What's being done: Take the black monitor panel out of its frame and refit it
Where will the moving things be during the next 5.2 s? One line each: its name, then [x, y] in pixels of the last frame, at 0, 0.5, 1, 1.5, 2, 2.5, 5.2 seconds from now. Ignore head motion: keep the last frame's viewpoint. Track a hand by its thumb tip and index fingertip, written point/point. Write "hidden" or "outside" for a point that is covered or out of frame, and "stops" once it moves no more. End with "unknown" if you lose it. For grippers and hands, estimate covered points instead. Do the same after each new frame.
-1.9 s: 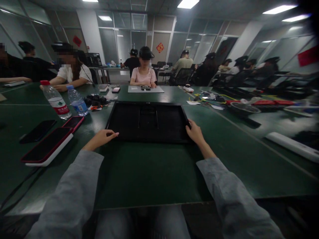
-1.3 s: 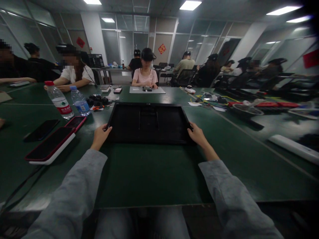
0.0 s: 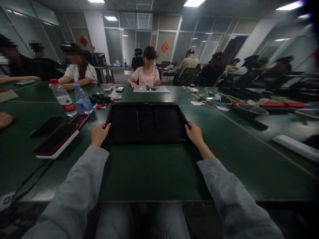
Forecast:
black monitor panel: [146, 123] [147, 123] [147, 123] [147, 123] [146, 124] [148, 128] [223, 120]
black rectangular monitor frame: [146, 123] [147, 123] [147, 123] [147, 123] [146, 124] [148, 128] [146, 110]

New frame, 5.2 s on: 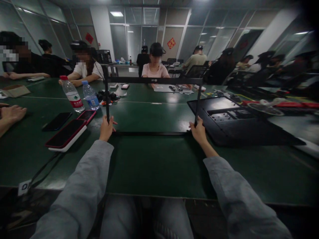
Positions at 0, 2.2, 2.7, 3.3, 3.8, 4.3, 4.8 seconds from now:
black monitor panel: [234, 119] [233, 121] [192, 121] [155, 121] stops
black rectangular monitor frame: [153, 107] [152, 102] [145, 75] [161, 91] [155, 110] [155, 117] [153, 120]
left hand: [114, 117]/[112, 116] [125, 122]/[120, 123] [118, 116]/[115, 119] [123, 120]/[118, 119] [127, 128]/[122, 125] [128, 136]/[123, 133] [129, 134]/[123, 135]

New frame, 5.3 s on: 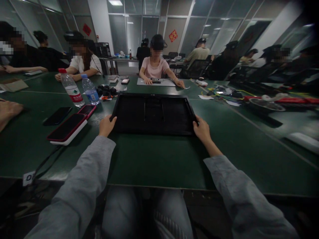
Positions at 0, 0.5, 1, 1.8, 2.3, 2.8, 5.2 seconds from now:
black monitor panel: [154, 114] [152, 113] [150, 113] [151, 114] [150, 114] [155, 119] [226, 113]
black rectangular monitor frame: [154, 114] [152, 113] [150, 113] [151, 114] [150, 114] [155, 119] [200, 91]
right hand: [193, 122]/[193, 115] [192, 119]/[192, 113] [189, 119]/[191, 113] [188, 118]/[192, 110] [190, 120]/[190, 112] [193, 125]/[192, 119] [211, 112]/[227, 101]

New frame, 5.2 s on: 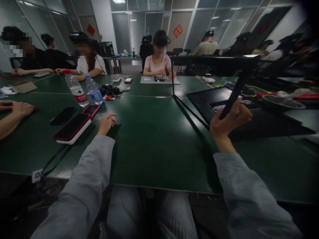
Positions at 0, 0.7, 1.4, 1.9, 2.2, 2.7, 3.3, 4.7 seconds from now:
black rectangular monitor frame: [207, 88] [159, 105] [153, 115] [153, 117] [152, 118] [152, 118] [154, 117] [158, 83]
left hand: [113, 118]/[117, 116] [117, 112]/[117, 113] [115, 118]/[114, 118] [115, 120]/[116, 119] [116, 120]/[116, 119] [116, 120]/[116, 118] [127, 121]/[125, 115] [125, 114]/[120, 115]

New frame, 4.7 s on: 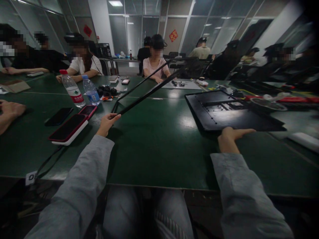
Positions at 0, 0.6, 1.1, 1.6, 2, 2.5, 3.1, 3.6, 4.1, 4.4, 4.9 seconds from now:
black rectangular monitor frame: [155, 85] [153, 83] [159, 101] [156, 111] [156, 113] [156, 114] [157, 113] [157, 113] [152, 115] stops
left hand: [123, 114]/[118, 116] [121, 114]/[117, 115] [126, 121]/[122, 119] [127, 126]/[124, 123] [128, 128]/[124, 125] [119, 118]/[117, 113] [119, 119]/[117, 116] [121, 119]/[119, 117] [114, 115]/[113, 120] [115, 114]/[113, 120] [113, 114]/[110, 113]

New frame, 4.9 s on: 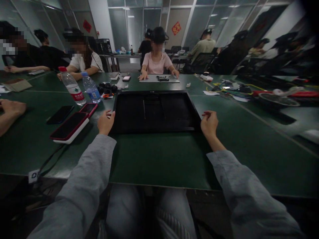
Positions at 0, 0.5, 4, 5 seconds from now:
black monitor panel: [153, 112] [153, 112] [243, 113] [243, 113]
black rectangular monitor frame: [153, 112] [153, 112] [188, 85] [151, 108]
right hand: [206, 114]/[204, 112] [196, 115]/[198, 113] [216, 111]/[233, 99] [190, 117]/[192, 111]

